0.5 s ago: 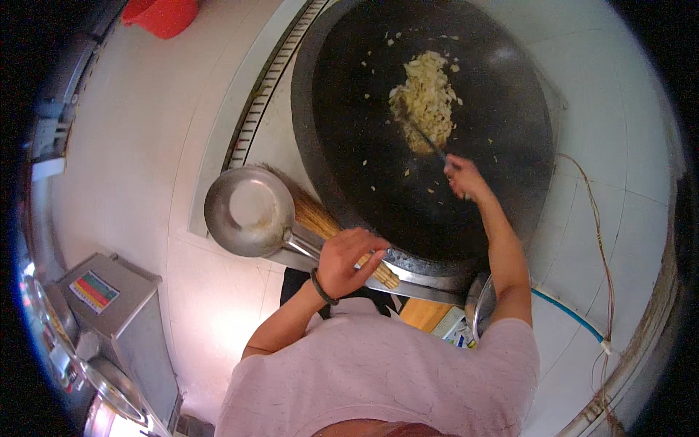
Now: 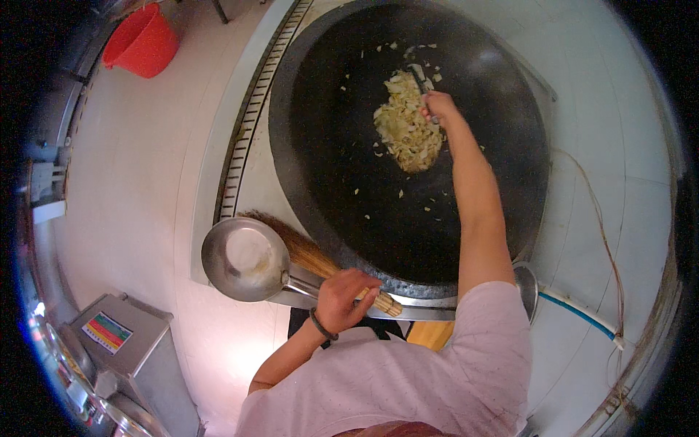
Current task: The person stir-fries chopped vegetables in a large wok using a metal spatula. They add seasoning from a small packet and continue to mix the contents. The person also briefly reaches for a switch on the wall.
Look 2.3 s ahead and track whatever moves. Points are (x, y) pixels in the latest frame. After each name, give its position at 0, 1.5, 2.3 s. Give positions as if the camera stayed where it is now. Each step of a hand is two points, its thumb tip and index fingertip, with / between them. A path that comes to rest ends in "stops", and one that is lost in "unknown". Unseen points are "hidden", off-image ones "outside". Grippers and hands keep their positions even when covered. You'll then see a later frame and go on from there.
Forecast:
long metal spatula: (421, 83) (427, 125) (437, 119)
pile of chopped pale vegetables: (408, 123) (404, 145) (408, 149)
right hand: (424, 99)/(426, 95) (436, 159)/(437, 155) (443, 154)/(445, 147)

